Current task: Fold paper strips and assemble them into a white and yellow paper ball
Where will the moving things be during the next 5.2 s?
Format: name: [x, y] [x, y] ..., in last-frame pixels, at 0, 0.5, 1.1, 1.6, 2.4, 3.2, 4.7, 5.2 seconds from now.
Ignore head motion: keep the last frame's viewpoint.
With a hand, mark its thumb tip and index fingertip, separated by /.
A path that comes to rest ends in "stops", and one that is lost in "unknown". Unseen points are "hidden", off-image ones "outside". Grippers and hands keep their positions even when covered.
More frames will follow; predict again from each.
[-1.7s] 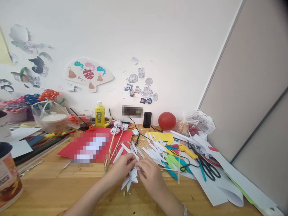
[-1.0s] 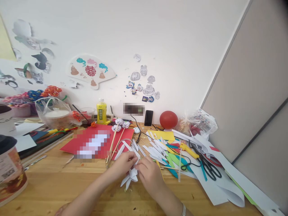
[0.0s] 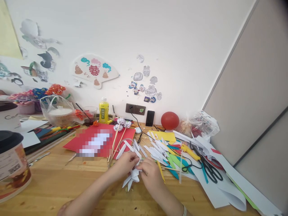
white and yellow folded paper ball: [134, 175] [135, 173] [134, 173] [134, 174] [134, 176] [138, 169] [139, 163] [143, 169]
left hand: [138, 159]/[136, 165] [138, 157]/[135, 163] [138, 158]/[136, 163] [138, 158]/[136, 164] [137, 160]/[135, 166] [140, 154]/[139, 160] [140, 149]/[139, 156] [146, 158]/[144, 160]
right hand: [143, 169]/[136, 171] [142, 167]/[134, 169] [142, 167]/[134, 167] [141, 168]/[134, 167] [140, 169]/[133, 172] [146, 168]/[138, 165] [142, 164]/[141, 156] [145, 160]/[144, 154]

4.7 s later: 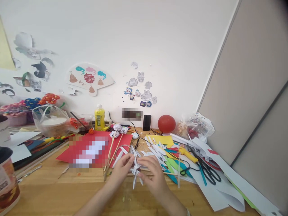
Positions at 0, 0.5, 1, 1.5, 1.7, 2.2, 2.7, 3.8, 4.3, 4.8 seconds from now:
white and yellow folded paper ball: [135, 170] [140, 176] [140, 164] [140, 173] [139, 175] [143, 168] [142, 175] [141, 175] [140, 171] [141, 174]
left hand: [137, 155]/[136, 163] [143, 164]/[141, 167] [139, 158]/[137, 154] [140, 164]/[138, 165] [141, 164]/[140, 165] [133, 152]/[135, 157] [141, 168]/[142, 165] [142, 166]/[141, 168] [140, 165]/[141, 164] [142, 166]/[141, 167]
right hand: [139, 171]/[138, 162] [142, 166]/[141, 160] [146, 160]/[146, 160] [141, 167]/[141, 163] [140, 168]/[141, 166] [148, 161]/[148, 155] [144, 169]/[142, 163] [143, 166]/[141, 163] [144, 165]/[144, 162] [144, 166]/[143, 165]

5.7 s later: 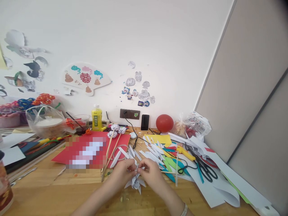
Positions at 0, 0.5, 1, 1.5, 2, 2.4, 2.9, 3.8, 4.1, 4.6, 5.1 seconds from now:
left hand: [135, 171]/[134, 174] [136, 170]/[135, 170] [138, 168]/[134, 169] [136, 171]/[135, 170] [134, 173]/[133, 173] [134, 174]/[133, 175] [137, 167]/[136, 172] [136, 162]/[133, 166] stops
right hand: [140, 170]/[139, 169] [139, 175]/[137, 171] [141, 172]/[139, 167] [138, 172]/[139, 169] [138, 173]/[138, 170] [138, 174]/[137, 170] [137, 172]/[135, 170] [139, 172]/[135, 173] [138, 173]/[132, 177] [140, 174]/[133, 172] [140, 174]/[134, 169]

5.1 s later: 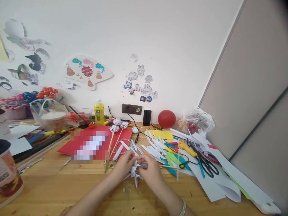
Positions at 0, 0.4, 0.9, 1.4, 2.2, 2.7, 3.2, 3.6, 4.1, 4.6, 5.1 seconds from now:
white and yellow folded paper ball: [135, 170] [134, 171] [133, 171] [134, 173] [133, 165] [134, 161] [140, 166] [139, 164] [140, 162] [142, 160] [141, 175]
left hand: [136, 157]/[135, 160] [136, 156]/[134, 160] [136, 155]/[133, 160] [139, 158]/[136, 162] [135, 151]/[132, 156] [134, 149]/[131, 154] [141, 158]/[141, 156] [139, 159]/[142, 157] [139, 160]/[139, 161] [139, 160]/[143, 162] [140, 167]/[139, 167]
right hand: [142, 168]/[136, 162] [138, 168]/[132, 164] [140, 172]/[132, 165] [135, 177]/[134, 169] [136, 173]/[133, 164] [142, 159]/[140, 150] [143, 159]/[141, 155] [143, 159]/[141, 155] [143, 160]/[142, 157] [146, 158]/[142, 161] [143, 165]/[143, 163]

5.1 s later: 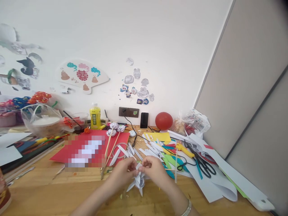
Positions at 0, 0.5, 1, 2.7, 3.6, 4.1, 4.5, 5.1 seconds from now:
white and yellow folded paper ball: [139, 179] [136, 181] [136, 182] [134, 171] [140, 170] [138, 168] [138, 168] [136, 182]
left hand: [138, 171]/[137, 172] [134, 175]/[135, 173] [132, 177]/[134, 174] [135, 157]/[133, 163] [140, 163]/[139, 165] [138, 163]/[138, 161] [139, 164]/[139, 167] [140, 174]/[136, 174]
right hand: [141, 169]/[141, 167] [140, 176]/[137, 172] [139, 177]/[135, 173] [138, 168]/[133, 165] [142, 163]/[140, 160] [141, 162]/[141, 160] [141, 163]/[141, 164] [136, 176]/[140, 171]

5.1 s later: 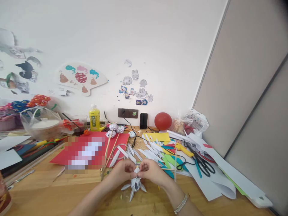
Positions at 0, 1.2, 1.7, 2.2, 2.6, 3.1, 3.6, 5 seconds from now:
white and yellow folded paper ball: [135, 182] [134, 177] [131, 179] [132, 179] [131, 177] [130, 175] stops
left hand: [139, 175]/[135, 175] [133, 160]/[136, 165] [134, 161]/[133, 168] [134, 161]/[135, 168] [134, 159]/[134, 166] [132, 157]/[132, 163] [133, 158]/[132, 165] [133, 156]/[132, 163]
right hand: [136, 176]/[140, 171] [137, 170]/[136, 170] [132, 172]/[132, 176] [136, 173]/[131, 177] [136, 168]/[131, 170] [136, 171]/[130, 170] [137, 169]/[131, 174] [140, 167]/[128, 169]

